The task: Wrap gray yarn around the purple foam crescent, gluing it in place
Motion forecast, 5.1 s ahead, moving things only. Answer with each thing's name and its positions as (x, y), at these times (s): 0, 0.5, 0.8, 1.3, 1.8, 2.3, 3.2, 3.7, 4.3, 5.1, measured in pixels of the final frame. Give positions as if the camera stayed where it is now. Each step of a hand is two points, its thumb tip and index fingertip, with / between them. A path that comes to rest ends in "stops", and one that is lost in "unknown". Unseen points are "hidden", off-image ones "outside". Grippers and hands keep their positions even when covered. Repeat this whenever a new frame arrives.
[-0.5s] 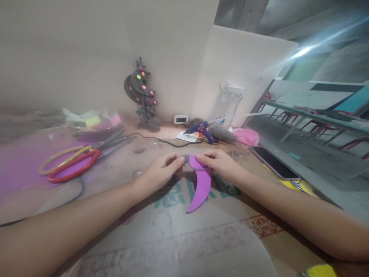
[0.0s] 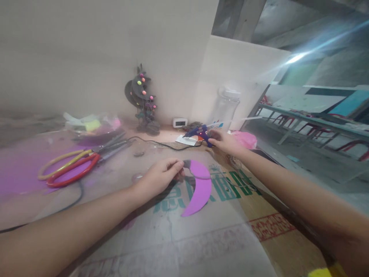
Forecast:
purple foam crescent: (202, 189) (202, 191) (197, 198) (197, 200) (196, 202) (195, 202) (196, 203) (196, 204) (196, 206) (200, 205)
blue hot glue gun: (200, 132) (205, 130) (221, 142) (226, 176) (224, 177) (224, 178) (224, 175) (224, 174) (224, 173) (219, 134)
gray yarn strand: (188, 165) (187, 165) (187, 169) (187, 170) stops
right hand: (209, 139)/(209, 132) (201, 137)/(203, 142) (214, 152)/(215, 158) (215, 187)/(220, 185) (213, 187)/(220, 186) (212, 188)/(218, 187) (213, 184)/(220, 185) (212, 182)/(218, 183) (212, 182)/(217, 181) (214, 140)/(216, 144)

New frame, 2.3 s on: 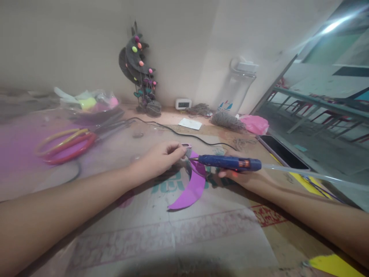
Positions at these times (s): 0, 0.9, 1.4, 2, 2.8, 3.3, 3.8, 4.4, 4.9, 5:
blue hot glue gun: (229, 162) (230, 160) (230, 158) (230, 157) (227, 115) (203, 113) stops
gray yarn strand: (189, 155) (189, 156) (189, 155) (190, 157) (191, 156) (191, 157) (191, 157) (192, 158) (198, 162) (198, 162)
right hand: (215, 173)/(221, 172) (216, 168)/(224, 170) (216, 167)/(222, 168) (216, 166)/(221, 166) (221, 122)/(222, 127) (201, 118)/(203, 120) (215, 122)/(214, 115) (214, 172)/(205, 156) (218, 164)/(218, 167) (218, 162)/(219, 165)

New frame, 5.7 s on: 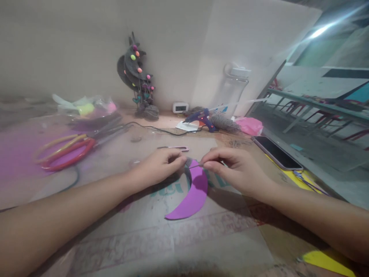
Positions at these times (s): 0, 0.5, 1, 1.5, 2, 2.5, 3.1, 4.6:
purple foam crescent: (198, 195) (197, 202) (196, 211) (198, 213) (197, 214) (190, 217) (186, 224) (188, 224)
gray yarn strand: (193, 165) (196, 164) (196, 168) (196, 170) (196, 168) (195, 173) stops
left hand: (186, 159)/(180, 171) (187, 161)/(180, 173) (190, 168)/(182, 179) (191, 170)/(184, 182) (191, 169)/(182, 181) (185, 171)/(176, 179) (185, 177)/(174, 186) (194, 172)/(194, 174)
right hand: (203, 164)/(201, 168) (210, 151)/(209, 155) (205, 153)/(204, 157) (204, 154)/(205, 156) (220, 133)/(223, 139) (212, 142)/(214, 141) (218, 191)/(210, 191) (207, 164)/(209, 172)

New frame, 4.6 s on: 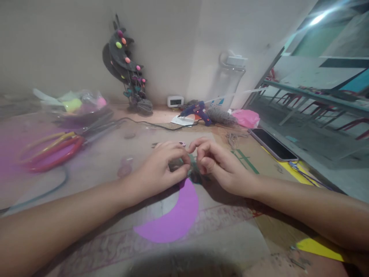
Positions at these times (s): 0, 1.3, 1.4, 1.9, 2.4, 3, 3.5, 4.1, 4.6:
purple foam crescent: (183, 219) (193, 207) (191, 206) (189, 204) (191, 198) (204, 196) (190, 198) (193, 205) (189, 194)
gray yarn strand: (192, 168) (194, 165) (194, 165) (188, 166) (192, 163) (191, 161) (190, 162) (191, 164) (189, 158)
left hand: (189, 167)/(189, 169) (193, 170)/(197, 161) (192, 168)/(192, 169) (187, 156)/(187, 166) (185, 162)/(188, 154) (185, 160)/(184, 163) (185, 157)/(185, 159) (186, 161)/(187, 163) (184, 154)/(184, 153)
right hand: (201, 158)/(203, 167) (200, 159)/(201, 163) (200, 160)/(201, 163) (211, 138)/(207, 137) (224, 123)/(218, 122) (201, 158)/(189, 152) (197, 162)/(191, 155) (196, 160)/(199, 162) (195, 167)/(200, 171)

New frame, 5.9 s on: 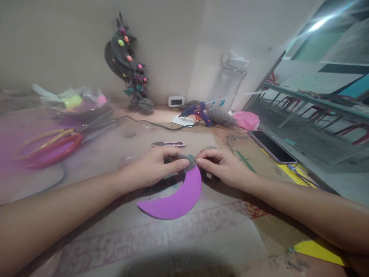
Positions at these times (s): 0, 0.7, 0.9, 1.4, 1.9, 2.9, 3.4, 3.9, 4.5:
purple foam crescent: (186, 199) (183, 194) (182, 193) (183, 191) (184, 186) (199, 155) (209, 147) (207, 147) (218, 162)
gray yarn strand: (191, 164) (191, 159) (191, 158) (191, 157) (190, 154) (189, 150) (185, 155) (184, 156) (186, 163)
left hand: (191, 163)/(182, 174) (187, 158)/(183, 168) (187, 157)/(183, 166) (187, 156)/(184, 165) (186, 151)/(183, 156) (186, 152)/(184, 166) (184, 150)/(183, 160) (185, 148)/(183, 158) (187, 157)/(180, 168)
right hand: (195, 161)/(196, 169) (197, 161)/(193, 158) (198, 163)/(199, 167) (201, 156)/(197, 159) (212, 148)/(211, 154) (205, 160)/(208, 165) (220, 153)/(223, 151) (209, 137)/(210, 146) (182, 151)/(177, 142)

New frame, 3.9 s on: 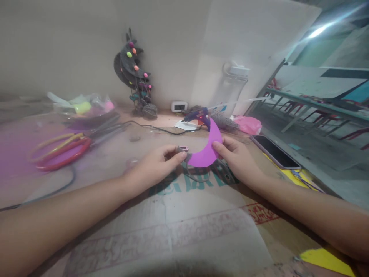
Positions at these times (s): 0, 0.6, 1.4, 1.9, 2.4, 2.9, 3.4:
purple foam crescent: (210, 152) (221, 167) (212, 168) (206, 179) (207, 180) (207, 180) (210, 178)
gray yarn strand: (187, 161) (190, 167) (189, 164) (190, 168) stops
small pink thread snips: (182, 148) (174, 147) (223, 135) (201, 167) (200, 169) (200, 170) (207, 157)
left hand: (188, 153)/(187, 163) (190, 161)/(183, 172) (189, 158)/(184, 171) (190, 162)/(181, 173) stops
right hand: (212, 142)/(213, 150) (185, 155)/(180, 147) (225, 139)/(218, 126) (212, 165)/(201, 162) (211, 166)/(200, 163) (210, 168)/(200, 165) (214, 158)/(203, 152)

